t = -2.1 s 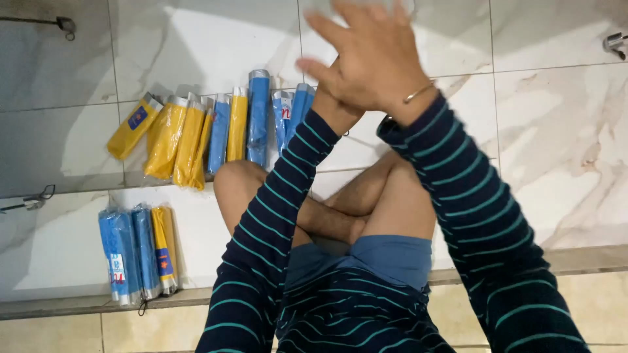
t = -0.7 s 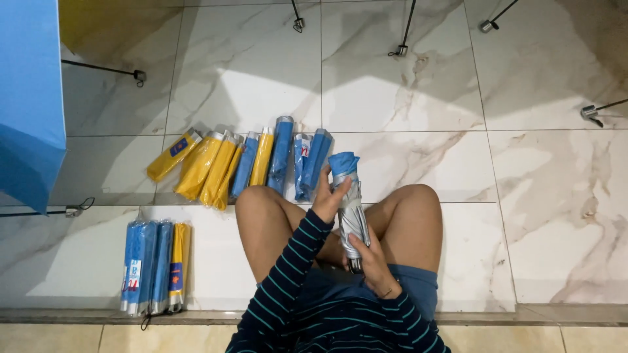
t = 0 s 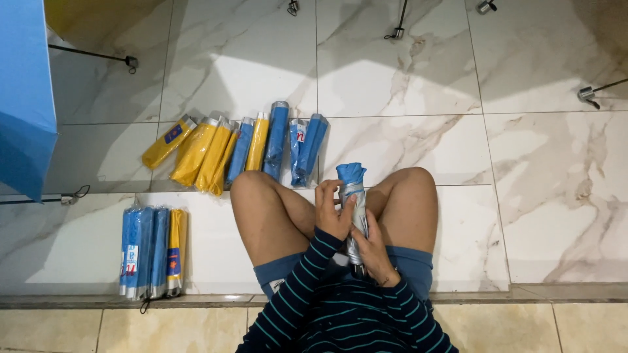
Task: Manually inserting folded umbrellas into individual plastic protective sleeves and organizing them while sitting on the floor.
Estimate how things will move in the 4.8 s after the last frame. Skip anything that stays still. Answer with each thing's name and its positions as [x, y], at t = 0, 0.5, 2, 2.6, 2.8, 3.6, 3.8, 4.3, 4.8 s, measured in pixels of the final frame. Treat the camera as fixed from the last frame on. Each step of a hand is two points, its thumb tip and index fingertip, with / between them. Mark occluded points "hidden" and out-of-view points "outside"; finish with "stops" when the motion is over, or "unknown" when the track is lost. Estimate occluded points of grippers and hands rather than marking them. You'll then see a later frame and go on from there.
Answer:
folded blue and silver umbrella: [354, 211] [356, 210] [377, 198] [373, 201] [378, 194] [376, 197] [358, 200] stops
left hand: [351, 195]/[341, 181] [348, 191]/[347, 189] [370, 218]/[364, 223] [364, 218]/[360, 226] [372, 231]/[363, 236] [360, 207]/[354, 198] [354, 187]/[343, 175] [348, 192]/[342, 189] [350, 188]/[343, 189]
right hand: [345, 221]/[360, 200] [345, 222]/[359, 200] [376, 203]/[387, 190] [366, 209]/[382, 192] [379, 202]/[389, 190] [389, 206]/[391, 190] [371, 214]/[373, 195] [375, 215]/[368, 195] [370, 216]/[367, 195]

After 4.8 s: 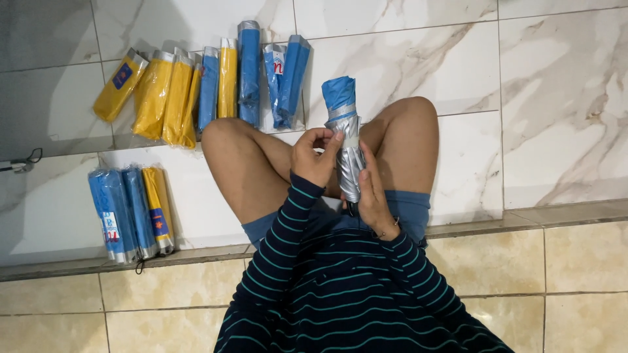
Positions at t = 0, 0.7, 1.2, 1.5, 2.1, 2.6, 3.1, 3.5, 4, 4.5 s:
left hand: [340, 133]/[332, 135] [335, 127]/[333, 131] [356, 172]/[352, 170] [353, 174]/[351, 169] [347, 171]/[347, 174] [350, 168]/[347, 174] [356, 172]/[348, 174] [345, 172]/[344, 174] stops
right hand: [365, 169]/[360, 140] [358, 169]/[360, 142] [376, 169]/[360, 141] [372, 171]/[360, 144] [373, 165]/[365, 143] [368, 164]/[365, 143] [367, 168]/[365, 142] [372, 164]/[365, 143] [372, 161]/[367, 140] [346, 161]/[360, 141]

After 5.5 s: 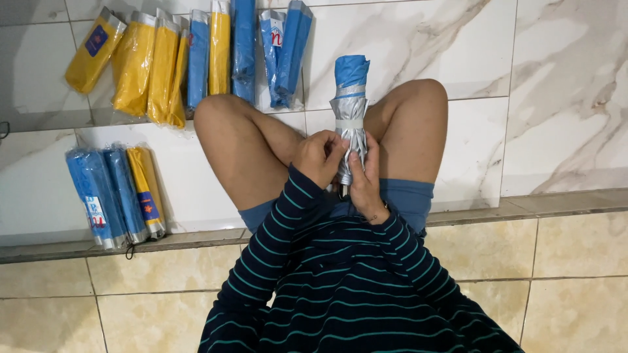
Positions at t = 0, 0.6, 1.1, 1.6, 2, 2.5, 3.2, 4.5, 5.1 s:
folded blue and silver umbrella: [350, 125] [342, 131] [340, 133] [339, 135] [344, 134] [342, 133] [359, 122] [349, 132] [342, 129]
left hand: [346, 141]/[341, 146] [333, 114]/[331, 116] [323, 108]/[327, 112] [325, 109]/[325, 118] [332, 111]/[330, 116] [330, 106]/[330, 115] [353, 159]/[346, 167] [335, 106]/[336, 112] [319, 112]/[327, 102]
right hand: [350, 155]/[361, 132] [353, 157]/[353, 136] [337, 167]/[353, 136] [334, 174]/[354, 137] [343, 167]/[354, 138] [344, 165]/[356, 137] [369, 152]/[374, 131] [339, 169]/[363, 140] [344, 170]/[361, 134]

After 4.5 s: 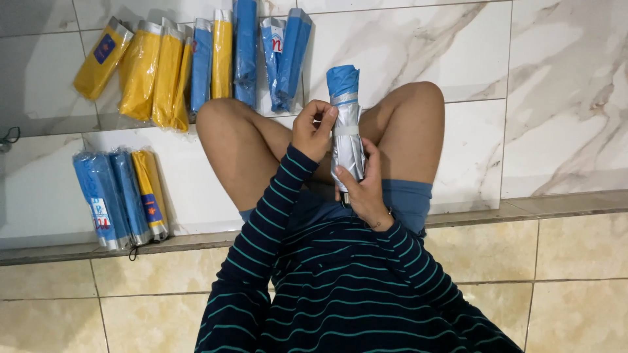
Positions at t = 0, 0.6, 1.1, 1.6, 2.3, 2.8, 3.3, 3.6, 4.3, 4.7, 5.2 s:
folded blue and silver umbrella: [346, 131] [340, 128] [350, 127] [350, 127] [359, 122] [362, 122] [334, 130] [339, 131] [343, 126] [342, 127] [337, 128]
left hand: [333, 106]/[334, 112] [317, 112]/[325, 103] [334, 119]/[328, 110] [337, 105]/[337, 111] [351, 160]/[345, 165] [337, 141]/[319, 124] [305, 116]/[311, 104] [312, 115]/[316, 104] [331, 102]/[330, 107] [324, 107]/[327, 110] [308, 108]/[315, 96]
right hand: [337, 167]/[360, 139] [342, 168]/[358, 133] [359, 155]/[366, 132] [347, 159]/[362, 133] [360, 154]/[373, 130] [374, 151]/[377, 129] [369, 157]/[353, 138] [353, 158]/[350, 139] [342, 160]/[358, 136] [341, 165]/[361, 136] [338, 172]/[357, 139]

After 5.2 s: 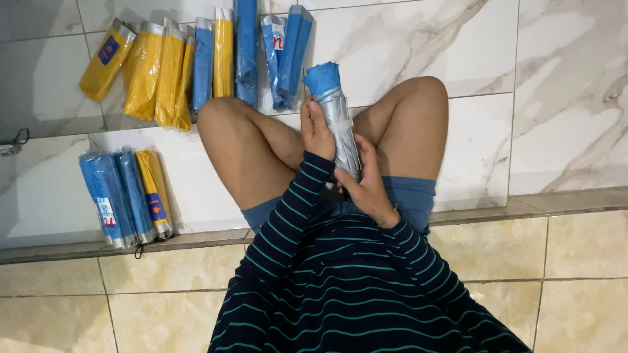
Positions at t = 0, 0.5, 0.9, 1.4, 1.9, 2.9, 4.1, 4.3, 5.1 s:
folded blue and silver umbrella: [338, 126] [349, 133] [349, 132] [332, 135] [332, 157] [349, 154] [355, 148] stops
left hand: [308, 106]/[316, 94] [338, 115]/[331, 110] [335, 109]/[333, 116] [354, 127]/[333, 111] [340, 149]/[340, 109] [337, 131]/[329, 112] [340, 127]/[339, 122] [338, 132]/[346, 121] [338, 135]/[343, 128]
right hand: [339, 170]/[358, 136] [345, 159]/[353, 137] [343, 158]/[357, 132] [320, 180]/[342, 139] [365, 177]/[334, 152] [337, 179]/[353, 144] [338, 176]/[362, 139] stops

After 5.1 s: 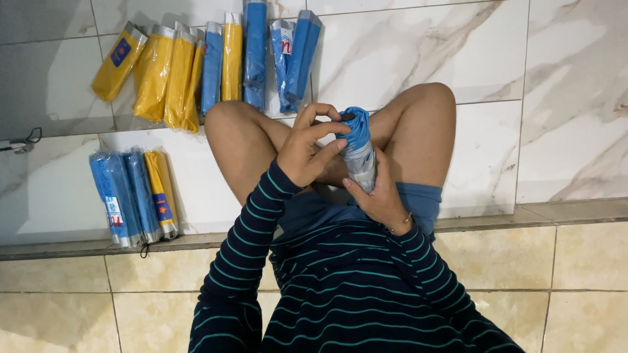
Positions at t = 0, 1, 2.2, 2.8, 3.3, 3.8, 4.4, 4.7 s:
folded blue and silver umbrella: [359, 154] [363, 162] [373, 180] [367, 179] [365, 182] [361, 184] [369, 187] [365, 187]
left hand: [345, 140]/[350, 133] [332, 124]/[328, 114] [352, 133]/[356, 128] [336, 129]/[338, 127] [355, 152]/[353, 147] [341, 147]/[342, 150] [347, 151]/[347, 140] [343, 151]/[343, 142]
right hand: [345, 182]/[367, 145] [354, 185]/[366, 149] [389, 184]/[352, 186] [380, 182]/[350, 191] [370, 183]/[357, 166] [367, 187]/[349, 183] [386, 185]/[351, 200] [382, 185]/[350, 196]

